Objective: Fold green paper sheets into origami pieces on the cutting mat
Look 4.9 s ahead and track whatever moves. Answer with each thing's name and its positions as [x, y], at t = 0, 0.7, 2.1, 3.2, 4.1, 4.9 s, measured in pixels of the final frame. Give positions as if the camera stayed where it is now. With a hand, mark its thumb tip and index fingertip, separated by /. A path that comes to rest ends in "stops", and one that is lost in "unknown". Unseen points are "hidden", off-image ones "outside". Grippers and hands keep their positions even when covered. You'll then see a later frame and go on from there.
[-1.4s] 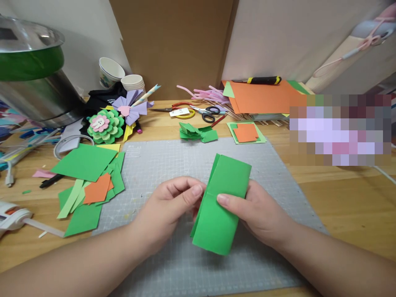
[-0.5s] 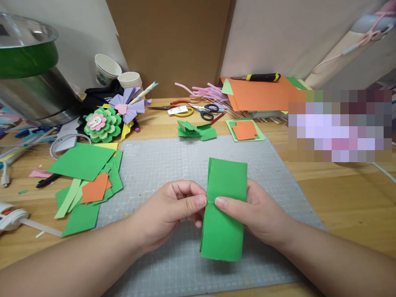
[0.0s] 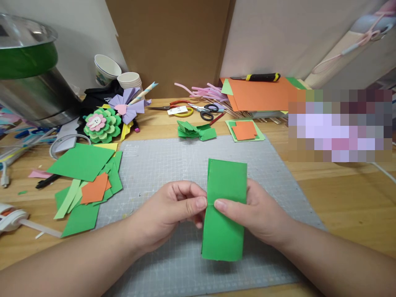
green paper sheet: [225, 210] [216, 202] [214, 186] [209, 206] [234, 191] [211, 214]
left hand: [211, 200]/[206, 209] [206, 198]/[198, 204] [214, 194]/[205, 203] [200, 209]/[210, 213] [175, 184]/[176, 186] [205, 200]/[204, 209]
right hand: [212, 203]/[208, 202] [205, 201]/[203, 197] [222, 170]/[229, 180] [222, 214]/[217, 222] [244, 189]/[247, 202] [231, 204]/[230, 211]

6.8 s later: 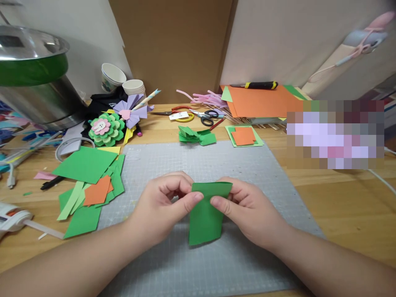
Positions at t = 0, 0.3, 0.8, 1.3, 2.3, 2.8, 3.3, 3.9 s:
green paper sheet: [208, 213] [206, 217] [208, 222] [207, 230] [191, 213] stops
left hand: [203, 193]/[190, 205] [202, 196]/[189, 210] [204, 196]/[190, 213] [200, 191]/[187, 209] [191, 183]/[183, 193] stops
right hand: [209, 199]/[211, 204] [209, 203]/[214, 214] [207, 203]/[222, 214] [209, 194]/[211, 198] [211, 196]/[212, 209] [213, 193]/[212, 202] [214, 190]/[203, 181] [215, 230]/[201, 227]

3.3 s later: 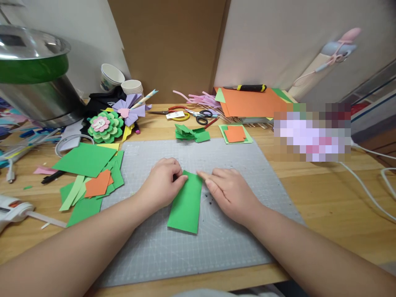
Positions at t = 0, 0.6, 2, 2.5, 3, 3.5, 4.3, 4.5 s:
green paper sheet: [186, 202] [186, 202] [194, 197] [200, 169] [197, 198] [199, 184] [202, 198] [201, 195]
left hand: [186, 176]/[179, 184] [186, 175]/[180, 183] [198, 186]/[189, 194] [185, 168]/[183, 173] [191, 177]/[193, 179] [198, 180]/[194, 184] [186, 168]/[169, 181] [185, 163]/[170, 183]
right hand: [207, 181]/[198, 174] [208, 215]/[196, 214] [206, 171]/[207, 177] [213, 164]/[213, 165] [199, 188]/[202, 194] [198, 175]/[201, 185] [198, 189]/[196, 197] [198, 186]/[194, 193]

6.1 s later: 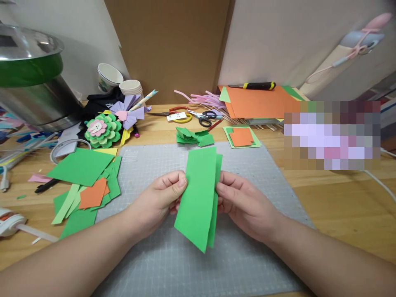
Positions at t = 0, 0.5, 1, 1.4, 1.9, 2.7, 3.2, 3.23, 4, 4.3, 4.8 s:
green paper sheet: [199, 196] [215, 204] [205, 186] [205, 182] [219, 205] [215, 176] [178, 170] [182, 175] [193, 198] stops
left hand: [191, 178]/[189, 194] [205, 206]/[207, 189] [181, 173]/[196, 169] [182, 176]/[177, 146] [188, 193]/[201, 173] [180, 184]/[182, 185] [176, 199]/[194, 201] [181, 203]/[198, 202] [182, 218]/[187, 212] [194, 240]/[205, 225] [192, 239]/[205, 228]
right hand: [213, 186]/[207, 192] [201, 197]/[202, 197] [219, 177]/[205, 170] [220, 166]/[210, 164] [222, 174]/[219, 180] [226, 154]/[220, 163] [239, 185]/[231, 166] [227, 203]/[219, 181] [215, 210]/[212, 216] [213, 204]/[206, 206] [213, 202]/[205, 208]

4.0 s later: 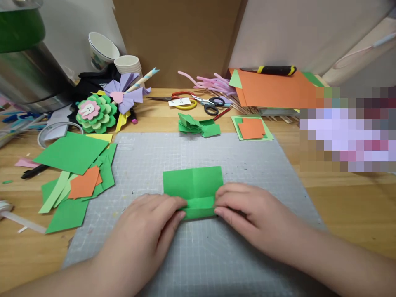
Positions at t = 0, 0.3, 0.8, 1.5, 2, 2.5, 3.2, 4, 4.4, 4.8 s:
left hand: [180, 215]/[186, 209] [194, 243]/[206, 224] [190, 239]/[205, 226] [192, 243]/[206, 226] [192, 240]/[206, 225] [192, 240]/[207, 223] [192, 239]/[206, 222] [192, 242]/[206, 223] [192, 240]/[206, 222] [193, 244]/[206, 224]
right hand: [218, 208]/[214, 215] [215, 201]/[208, 203] [215, 199]/[206, 205] [215, 197]/[206, 202] [219, 196]/[217, 197] stops

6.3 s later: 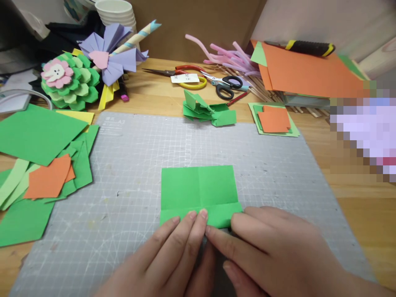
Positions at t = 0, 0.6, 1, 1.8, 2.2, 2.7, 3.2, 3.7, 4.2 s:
green paper sheet: [200, 198] [200, 198] [200, 198] [202, 201] [202, 204] [201, 199] [201, 211] [204, 222] [206, 227]
left hand: [197, 270]/[214, 240] [200, 272]/[213, 240] [210, 270]/[224, 232] [161, 278]/[170, 254] [185, 259]/[181, 256] [197, 237]/[196, 234] [204, 259]/[199, 266] [200, 284]/[205, 281] [202, 284]/[207, 284]
right hand: [229, 251]/[219, 245] [252, 250]/[251, 260] [250, 239]/[236, 236] [248, 248]/[226, 223] [237, 238]/[236, 240] [224, 234]/[224, 236] [222, 258]/[220, 264] [264, 241]/[268, 258] [251, 270]/[236, 265]

